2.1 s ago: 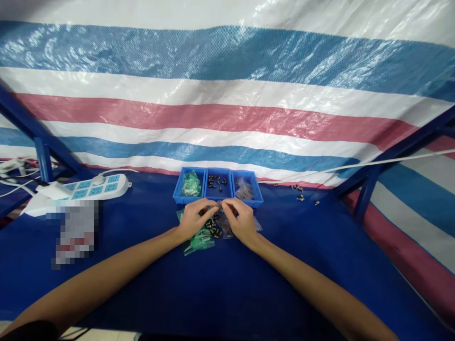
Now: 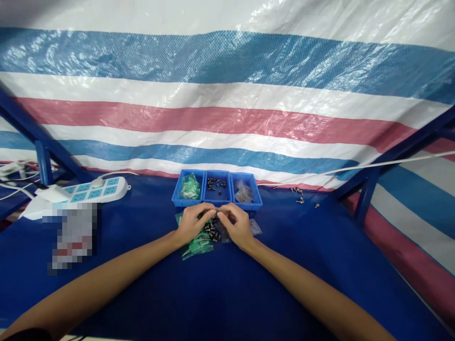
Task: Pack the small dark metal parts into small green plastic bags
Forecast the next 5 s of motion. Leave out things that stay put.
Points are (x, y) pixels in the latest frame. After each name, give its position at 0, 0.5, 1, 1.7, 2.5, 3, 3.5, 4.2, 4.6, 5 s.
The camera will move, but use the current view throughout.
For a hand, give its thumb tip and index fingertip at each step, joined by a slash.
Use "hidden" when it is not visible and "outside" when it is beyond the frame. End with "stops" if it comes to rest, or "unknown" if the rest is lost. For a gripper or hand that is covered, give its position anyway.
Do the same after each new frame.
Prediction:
small clear plastic bag: (217, 212) (218, 212) (218, 209) (219, 211) (244, 189) hidden hidden hidden hidden hidden
small clear plastic bag: (255, 226) (255, 226) (255, 226) (255, 226) (255, 226) (250, 232) (248, 231) (249, 230) (244, 230) (225, 213)
right hand: (220, 214)/(219, 215) (220, 212)/(221, 217) (221, 212)/(222, 217) (221, 212)/(221, 218) (248, 183)/(247, 184) (245, 224)/(243, 221) (250, 223)/(246, 222) (249, 221)/(249, 221) (251, 224)/(250, 228) (223, 211)/(223, 211)

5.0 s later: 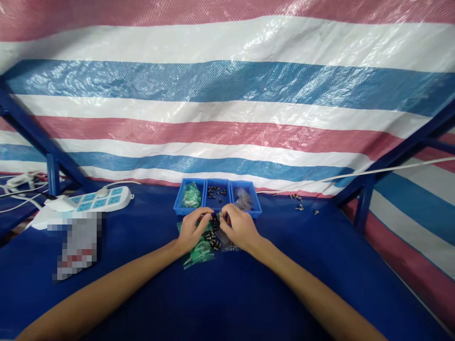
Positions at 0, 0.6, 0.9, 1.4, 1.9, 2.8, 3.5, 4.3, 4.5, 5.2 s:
left hand: (209, 215)/(213, 212) (216, 219)/(216, 217) (217, 219)/(217, 217) (215, 219)/(213, 219) (217, 220)/(217, 218) (216, 219)/(216, 219) (215, 219)/(215, 218) (218, 221)/(217, 220) (218, 221)/(217, 221) (214, 217)/(215, 217)
right hand: (224, 218)/(223, 218) (223, 220)/(224, 208) (223, 218)/(222, 220) (220, 221)/(220, 220) (223, 218)/(221, 221) (223, 219)/(221, 221) (222, 219)/(220, 221) (225, 219)/(223, 220) (225, 218)/(223, 220) (221, 220)/(220, 222)

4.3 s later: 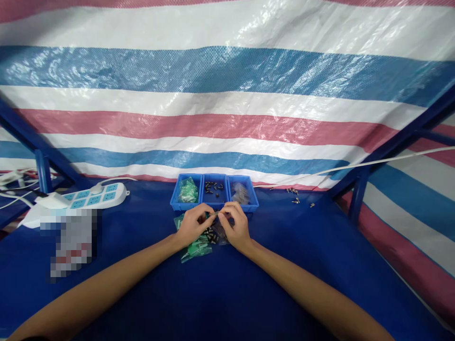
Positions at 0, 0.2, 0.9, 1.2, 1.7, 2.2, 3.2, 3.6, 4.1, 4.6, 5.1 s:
small clear plastic bag: (217, 214) (217, 213) (215, 212) (215, 210) (215, 213) (215, 215) (216, 214) (216, 215) (215, 214) (215, 214) (231, 192)
left hand: (215, 215)/(214, 214) (215, 215)/(214, 215) (212, 211)/(212, 211) (210, 212)/(211, 214) (212, 213)/(212, 213) (212, 214)/(213, 215) (212, 213)/(212, 213) (212, 214)/(211, 215) (210, 212)/(212, 211) (209, 212)/(211, 208) (207, 211)/(207, 203)
right hand: (222, 213)/(220, 214) (222, 212)/(220, 214) (218, 214)/(217, 216) (217, 215)/(216, 216) (218, 215)/(218, 218) (217, 216)/(218, 219) (220, 214)/(217, 218) (219, 214)/(216, 217) (219, 214)/(216, 217) (220, 214)/(217, 214) (235, 189)/(234, 194)

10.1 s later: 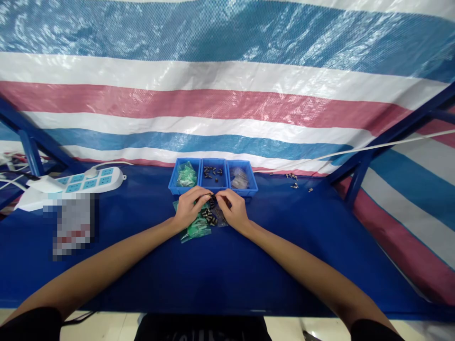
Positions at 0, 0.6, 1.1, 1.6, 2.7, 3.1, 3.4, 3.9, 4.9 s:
left hand: (209, 196)/(212, 195) (207, 195)/(207, 192) (211, 197)/(212, 194) (207, 195)/(207, 205) (208, 196)/(211, 200) (211, 199)/(214, 195) (208, 198)/(210, 195) (211, 199)/(211, 195) (213, 200)/(213, 197)

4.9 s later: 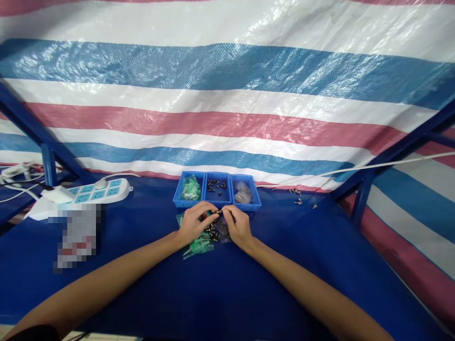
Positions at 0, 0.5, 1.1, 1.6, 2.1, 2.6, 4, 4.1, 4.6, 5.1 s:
small clear plastic bag: hidden hidden hidden (227, 222) (218, 207) (218, 205) (218, 210) stops
left hand: (217, 214)/(217, 211) (213, 209)/(214, 213) (210, 207)/(212, 214) (210, 208)/(212, 214) (212, 208)/(213, 207) (213, 208)/(213, 208) (215, 210)/(215, 211) stops
right hand: (224, 211)/(220, 213) (226, 212)/(222, 210) (227, 210)/(228, 212) (230, 223)/(234, 221) (221, 209)/(220, 211) (223, 209)/(221, 210) (223, 211)/(222, 212) stops

